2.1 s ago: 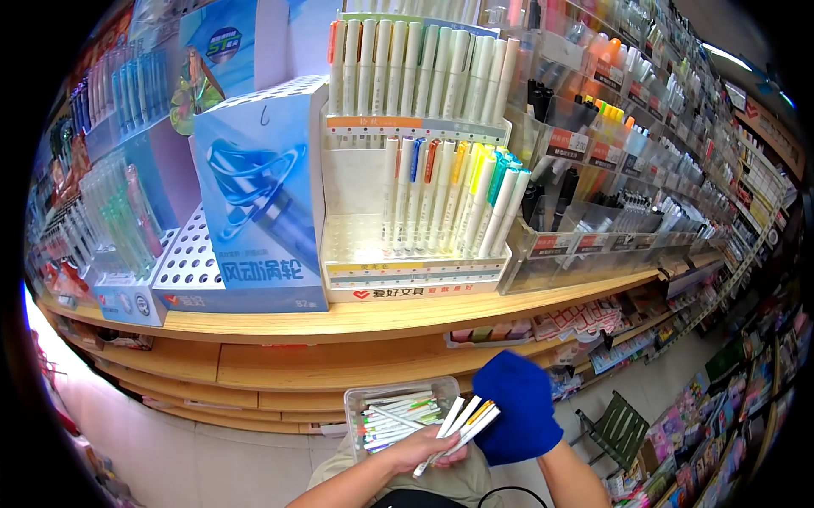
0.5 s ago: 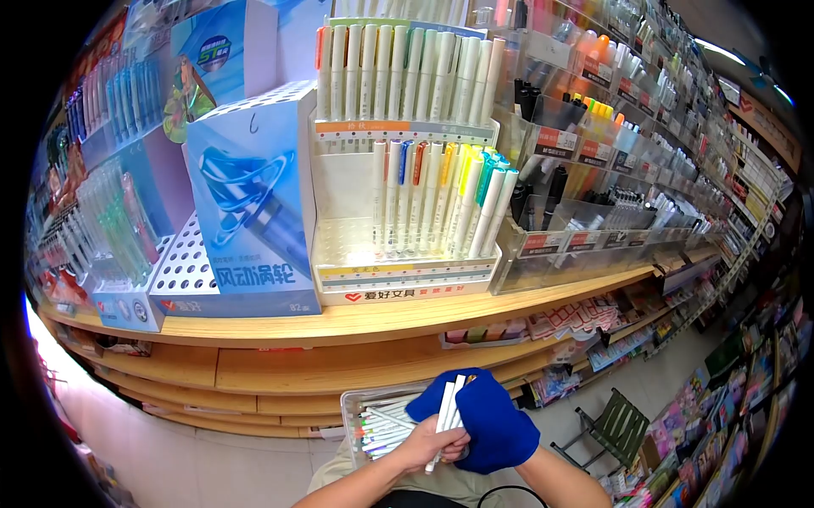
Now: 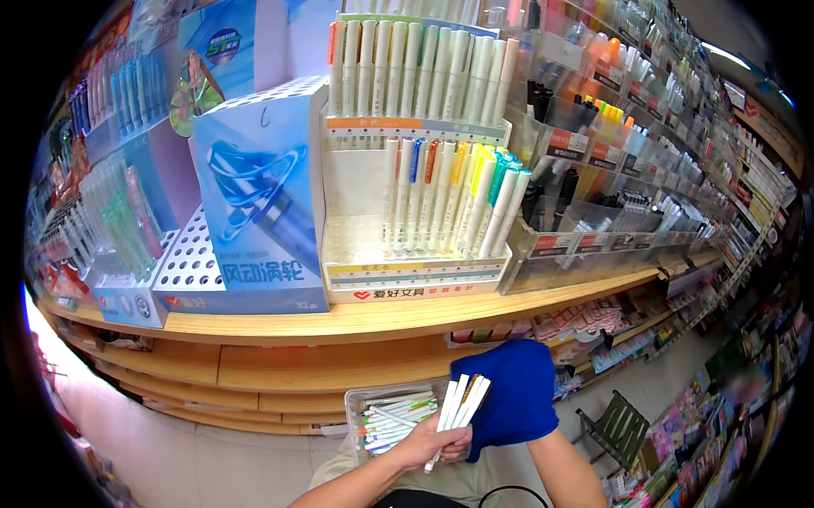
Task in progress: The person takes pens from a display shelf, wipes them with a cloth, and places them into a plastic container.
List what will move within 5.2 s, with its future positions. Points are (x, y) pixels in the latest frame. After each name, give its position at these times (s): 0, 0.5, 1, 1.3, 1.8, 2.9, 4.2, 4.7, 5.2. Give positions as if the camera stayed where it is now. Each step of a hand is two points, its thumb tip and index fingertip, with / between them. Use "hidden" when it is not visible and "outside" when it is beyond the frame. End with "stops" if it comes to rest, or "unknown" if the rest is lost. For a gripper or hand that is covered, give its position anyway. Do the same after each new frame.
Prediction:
blue cloth: (511, 394) (492, 429) (510, 396) (507, 415) (500, 423) (531, 430) (550, 442) (563, 447) (563, 441)
bunch of white pens with yellow and brown clips: (458, 410) (459, 409) (459, 409) (452, 404) (476, 395) (413, 423) hidden hidden hidden
bunch of white pens with teal and green clips: (501, 206) (501, 206) (501, 206) (501, 206) (501, 206) (501, 206) (501, 202) (487, 190) (482, 174)
left hand: (467, 431)/(470, 424) (477, 433)/(473, 437) (468, 431)/(473, 430) (462, 429)/(466, 422) (458, 437)/(453, 413) (428, 428)/(428, 415) (521, 190)/(513, 152) (520, 166)/(515, 152) (523, 98)/(505, 106)
right hand: (474, 395)/(480, 373) (457, 435)/(455, 414) (471, 403)/(471, 373) (462, 409)/(455, 397) (457, 410)/(453, 409) (490, 445)/(503, 433) (518, 452)/(534, 451) (529, 462)/(544, 457) (535, 453)/(547, 446)

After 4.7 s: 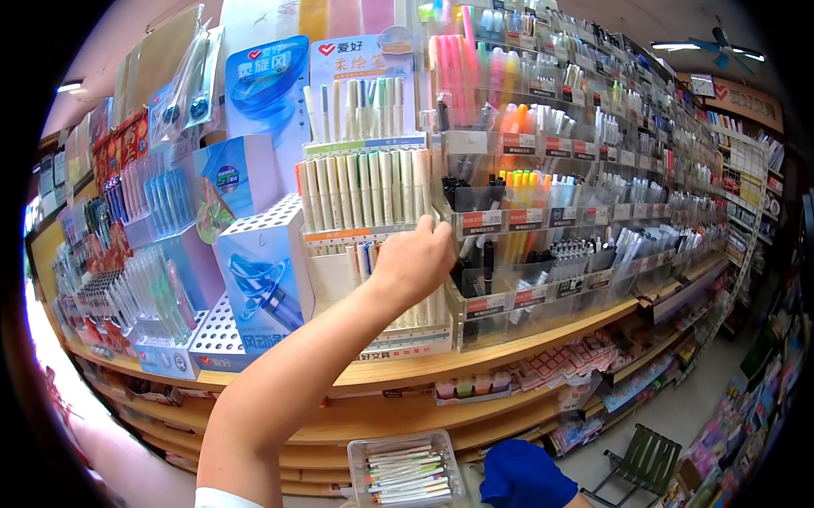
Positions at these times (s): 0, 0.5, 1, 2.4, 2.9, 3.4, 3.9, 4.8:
blue cloth: (525, 476) (528, 472) (478, 446) (469, 449) (456, 476) (447, 471) (470, 459) (477, 439)
bunch of white pens with teal and green clips: (435, 269) (421, 259) (450, 458) (434, 446) (415, 436) (423, 429) (424, 437) (454, 466)
left hand: (442, 249)/(436, 240) (425, 200)/(414, 210) (463, 391)/(451, 395) (413, 412)/(430, 418) (388, 398)/(405, 405) (410, 423)/(429, 408) (418, 437)/(434, 440) (451, 473)/(458, 478)
right hand: (493, 491)/(507, 486) (501, 483)/(512, 476) (437, 435)/(431, 427) (420, 471)/(416, 453) (416, 475)/(423, 483) (410, 467)/(421, 468) (433, 466)/(438, 446) (436, 445)/(435, 428)

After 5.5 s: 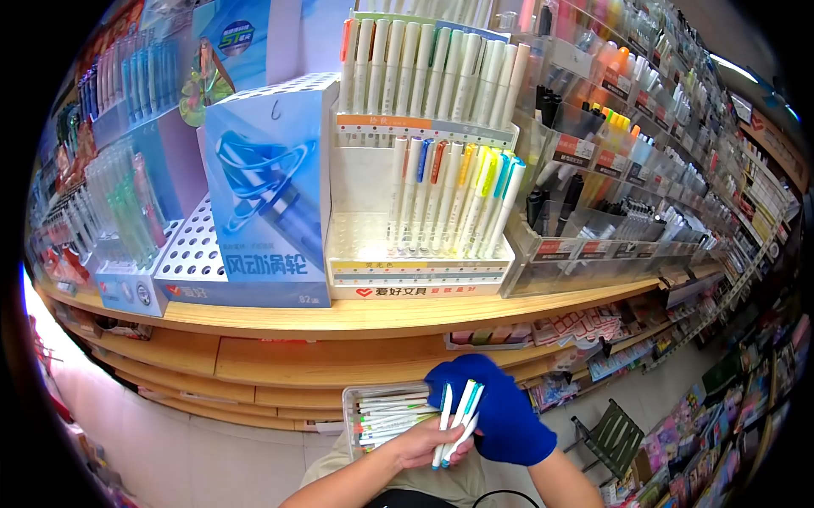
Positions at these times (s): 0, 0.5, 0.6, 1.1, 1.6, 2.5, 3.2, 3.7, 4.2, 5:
blue cloth: (502, 411) (499, 407) (518, 393) (490, 429) (495, 411) (493, 427) (488, 443) (486, 446) (494, 450) (547, 433)
bunch of white pens with teal and green clips: (457, 422) (457, 412) (459, 416) (455, 420) (464, 418) (471, 405) (445, 422) (425, 412) (394, 384) (424, 437)
left hand: (462, 426)/(478, 432) (466, 418)/(469, 427) (461, 422)/(465, 430) (468, 440)/(457, 449) (470, 432)/(470, 431) (464, 435)/(477, 441) (456, 432)/(459, 413) (424, 393)/(418, 395) (386, 359)/(402, 373) (461, 376)/(464, 354)
right hand: (461, 434)/(464, 405) (456, 412)/(469, 376) (473, 396)/(482, 360) (448, 428)/(441, 410) (457, 423)/(459, 395) (453, 446)/(454, 408) (437, 446)/(437, 432) (449, 458)/(444, 451) (462, 458)/(451, 449) (534, 410)/(531, 407)

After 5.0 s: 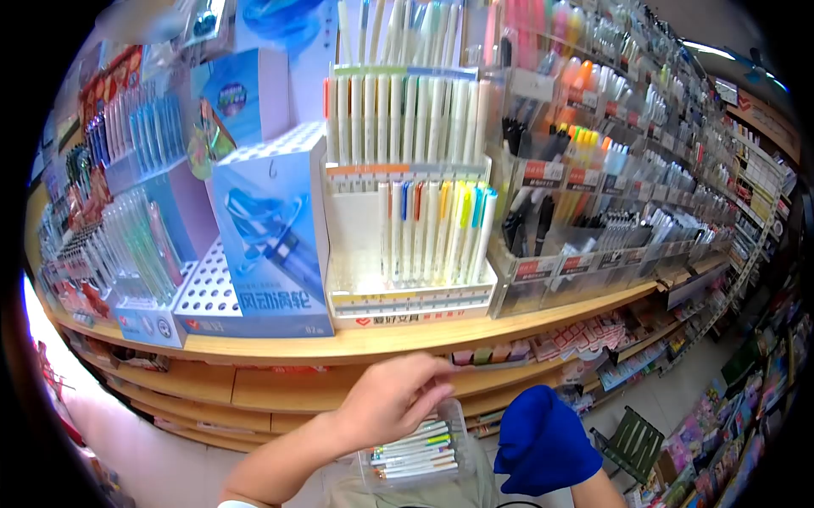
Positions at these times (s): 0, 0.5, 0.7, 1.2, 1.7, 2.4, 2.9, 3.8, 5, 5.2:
blue cloth: (543, 441) (555, 451) (557, 450) (552, 454) (556, 453) (550, 454) (547, 455) (556, 401) (489, 458) (497, 436)
bunch of white pens with blue, teal and yellow clips: (480, 235) (480, 235) (480, 235) (480, 235) (480, 234) (481, 234) (480, 228) (500, 323) (410, 403) (420, 408)
left hand: (448, 389)/(450, 370) (492, 210)/(485, 188) (501, 212)/(492, 189) (502, 212)/(492, 199) (502, 212)/(494, 197) (491, 207)/(494, 190) (495, 203)/(496, 184) (512, 278)/(509, 266) (390, 365)/(410, 362) (402, 374)/(421, 370)
right hand: (528, 420)/(527, 418) (544, 423)/(540, 446) (542, 424)/(546, 445) (523, 457)/(536, 456) (536, 461)/(551, 455) (524, 472)/(536, 465) (521, 470)/(531, 465) (514, 408)/(513, 365) (457, 474)/(457, 468) (458, 450)/(459, 437)

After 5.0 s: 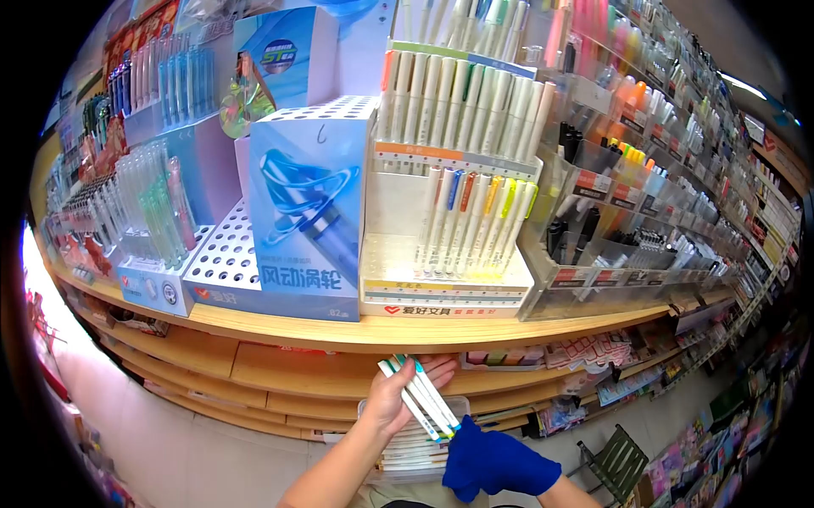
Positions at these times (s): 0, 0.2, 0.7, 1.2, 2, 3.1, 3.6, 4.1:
blue cloth: (496, 461) (510, 440) (482, 444) (492, 438) (494, 452) (502, 416) (495, 417) (528, 408)
bunch of white pens with blue, teal and yellow clips: (424, 398) (433, 403) (425, 406) (437, 414) (423, 403) (451, 414) (466, 439) (481, 437)
left hand: (412, 357)/(431, 357) (423, 368)/(441, 366) (423, 372)/(437, 378) (439, 386)/(453, 388) (416, 372)/(428, 379) (461, 423)/(463, 423) (474, 455)/(466, 435) (473, 460)/(469, 440)
right hand: (462, 475)/(463, 468) (469, 451)/(471, 437) (442, 452)/(446, 449) (439, 445)/(434, 429) (448, 461)/(455, 456) (465, 429)/(465, 418) (474, 395)/(466, 386) (530, 365)/(518, 362)

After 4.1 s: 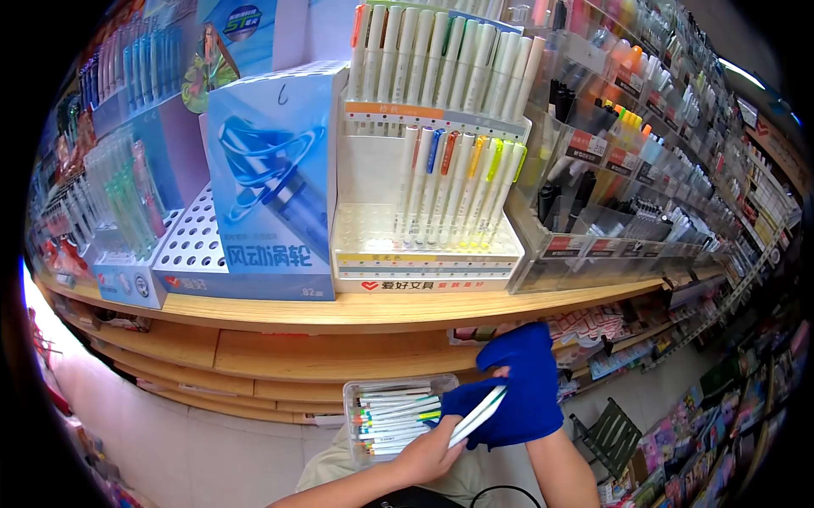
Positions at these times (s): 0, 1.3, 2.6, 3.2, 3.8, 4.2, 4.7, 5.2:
blue cloth: (521, 387) (529, 397) (516, 409) (541, 392) (515, 429) (548, 413) (558, 425) (565, 431)
bunch of white pens with blue, teal and yellow clips: (473, 418) (471, 414) (482, 422) (484, 440) (467, 422) (430, 409) (426, 426) hidden
left hand: (466, 443)/(460, 422) (462, 434)/(466, 436) (466, 433)/(484, 444) (467, 454)/(480, 473) (474, 440)/(476, 440) (416, 437)/(412, 418) (442, 400)/(447, 373) (437, 145)/(447, 122)
right hand: (523, 342)/(510, 338) (509, 367)/(519, 364) (473, 410)/(471, 385) (510, 375)/(524, 372) (483, 422)/(489, 412) (519, 400)/(540, 389) (526, 425)/(551, 403) (529, 435)/(545, 415)

